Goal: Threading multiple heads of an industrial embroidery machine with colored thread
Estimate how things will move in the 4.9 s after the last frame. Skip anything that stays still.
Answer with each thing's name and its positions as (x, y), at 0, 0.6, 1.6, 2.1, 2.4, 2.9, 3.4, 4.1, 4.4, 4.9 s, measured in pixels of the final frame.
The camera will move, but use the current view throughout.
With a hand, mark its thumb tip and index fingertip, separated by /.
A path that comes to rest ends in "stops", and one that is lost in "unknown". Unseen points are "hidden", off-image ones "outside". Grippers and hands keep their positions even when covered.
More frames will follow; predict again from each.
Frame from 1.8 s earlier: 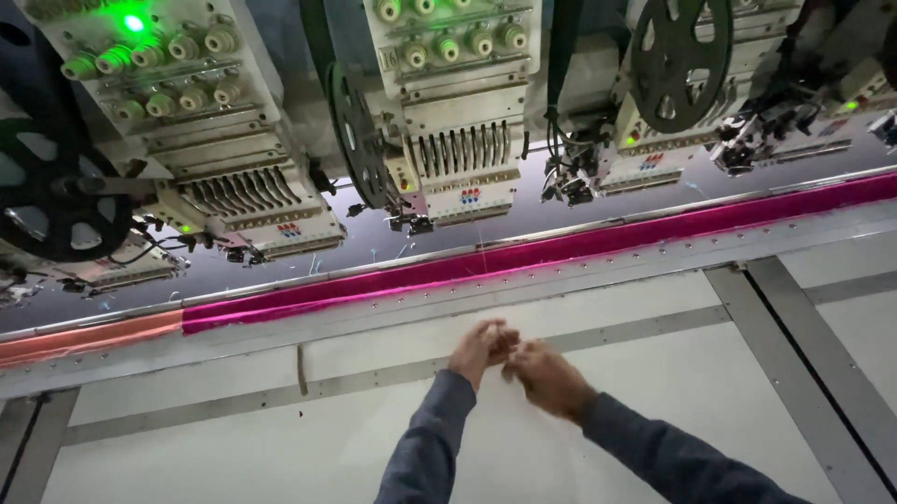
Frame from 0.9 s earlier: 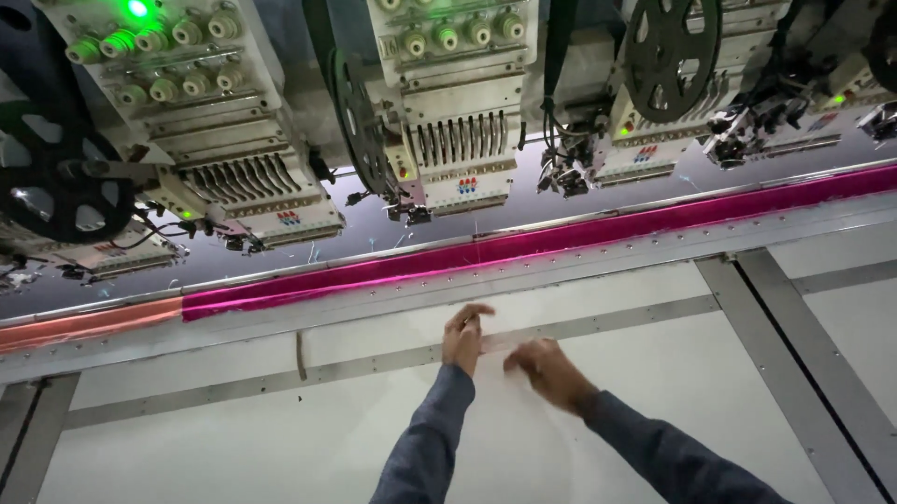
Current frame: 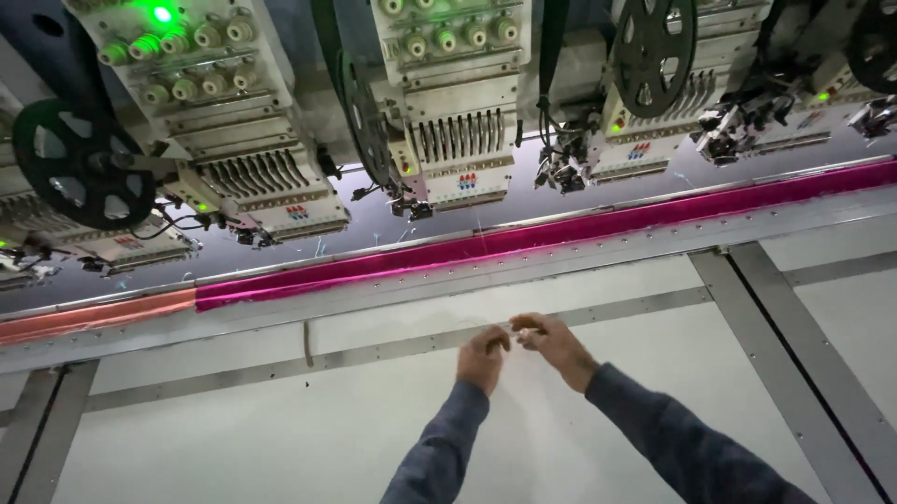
thin pink thread: (509, 340) (497, 367) (509, 346) (490, 332) (507, 323) (506, 327) (523, 314) (610, 286) (634, 267) (626, 255)
left hand: (495, 343)/(510, 346) (487, 336)/(500, 328) (516, 368)/(524, 371) (476, 311)/(492, 301) (504, 330)/(520, 329) (505, 331)/(516, 332) (512, 295)/(523, 284) (606, 274)/(622, 280) (627, 263)/(639, 263) (621, 252)/(636, 247)
right hand: (522, 330)/(511, 322) (527, 417)/(517, 428) (518, 306)/(506, 304) (515, 347)/(507, 349) (486, 238)/(485, 240) (478, 202)/(483, 197) (534, 314)/(534, 332) (649, 245)/(642, 245) (641, 241)/(637, 239) (628, 195)/(625, 188)

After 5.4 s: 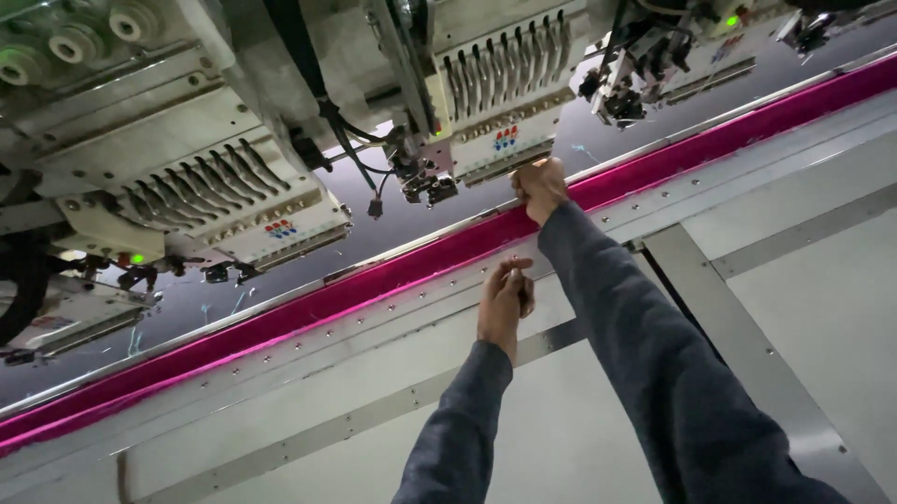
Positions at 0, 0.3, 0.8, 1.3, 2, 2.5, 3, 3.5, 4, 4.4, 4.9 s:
thin pink thread: (520, 280) (515, 281) (506, 286) (500, 280) (501, 288) (508, 272) (524, 318) (561, 362) (553, 349) (539, 367) (564, 385)
left hand: (514, 274)/(531, 263) (511, 276)/(525, 265) (500, 282)/(515, 273) (494, 279)/(511, 275) (492, 283)/(509, 278) (502, 281)/(521, 279) (515, 276)/(530, 265) (533, 374)/(547, 382) (543, 375)/(563, 379) (522, 318)/(541, 310) (553, 391)/(560, 395)
right hand: (523, 164)/(514, 163) (519, 165)/(515, 162) (518, 182)/(522, 166) (530, 200)/(550, 187) (522, 178)/(536, 160) (528, 204)/(550, 194) (529, 347)/(545, 327) (581, 292)/(562, 293) (578, 324)/(552, 314) (560, 407)/(554, 416) (579, 318)/(558, 309)

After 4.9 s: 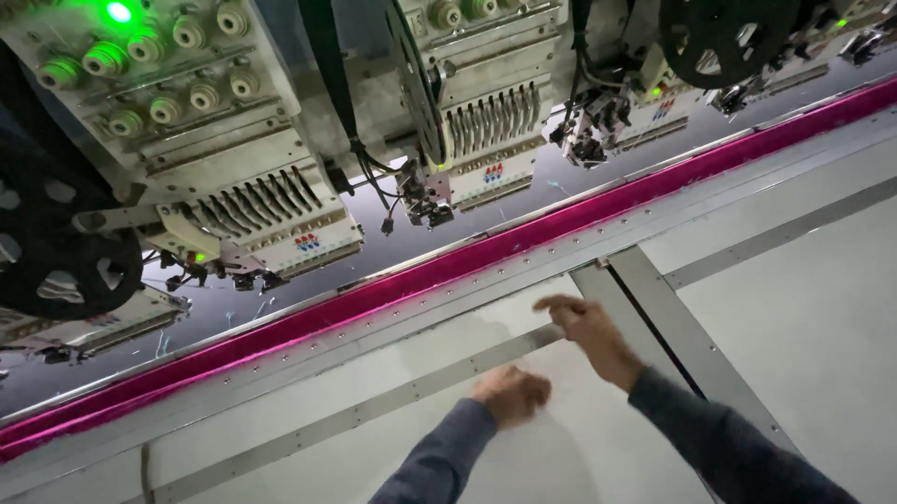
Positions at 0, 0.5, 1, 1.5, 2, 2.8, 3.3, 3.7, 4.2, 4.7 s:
thin pink thread: (544, 375) (529, 342) (513, 334) (508, 312) (505, 318) (581, 410) (518, 298) (518, 280) (515, 308) (482, 303)
left hand: (535, 385)/(541, 388) (526, 358)/(537, 363) (508, 307)/(516, 297) (499, 323)/(519, 318) (503, 322)/(520, 322) (594, 453)/(592, 461) (507, 290)/(519, 290) (512, 297)/(526, 291) (511, 305)/(525, 309) (485, 309)/(499, 304)
right hand: (554, 315)/(537, 308) (546, 315)/(522, 304) (527, 358)/(515, 365) (519, 219)/(516, 213) (510, 199)/(509, 191) (509, 234)/(506, 228) (525, 282)/(510, 287) (519, 257)/(507, 255) (507, 181)/(510, 184) (479, 269)/(462, 278)

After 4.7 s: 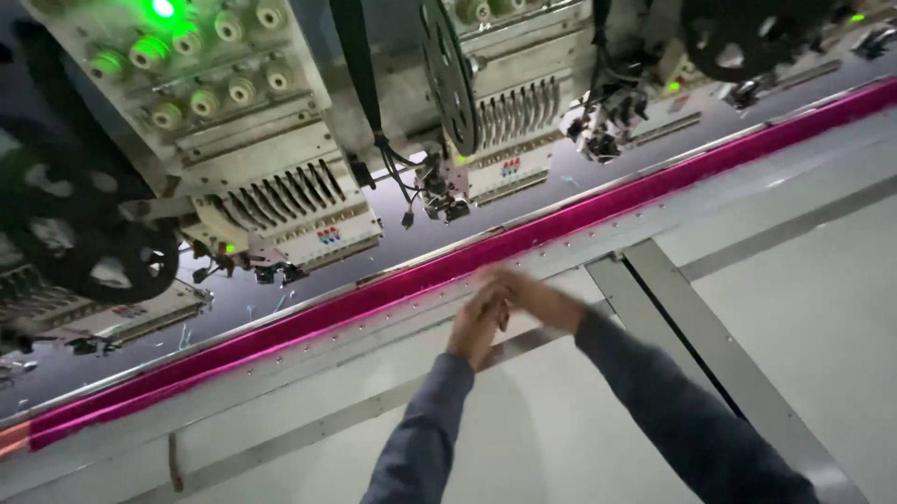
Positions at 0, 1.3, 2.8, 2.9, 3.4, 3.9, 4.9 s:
thin pink thread: (496, 302) outside hidden hidden hidden outside outside
left hand: (498, 308)/(512, 303) outside unknown
right hand: (494, 269)/(476, 278) outside unknown

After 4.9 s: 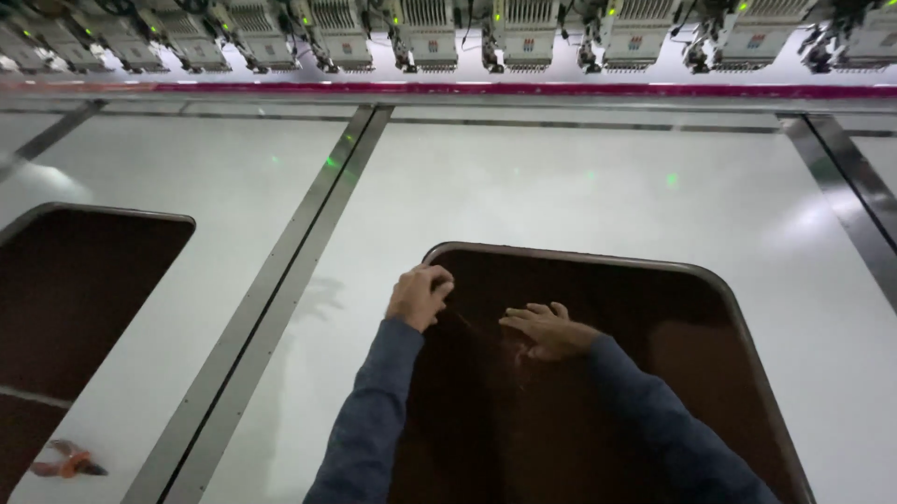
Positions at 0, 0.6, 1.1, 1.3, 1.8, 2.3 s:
left hand: (455, 287)/(455, 284) (500, 212)/(501, 210) (481, 161)/(479, 156) (468, 142)/(467, 136) (448, 112)/(447, 106) (438, 103)/(444, 98)
right hand: (529, 354)/(501, 330) (520, 222)/(508, 211) (487, 159)/(482, 158) (471, 138)/(467, 137) (446, 101)/(444, 101) (457, 98)/(453, 92)

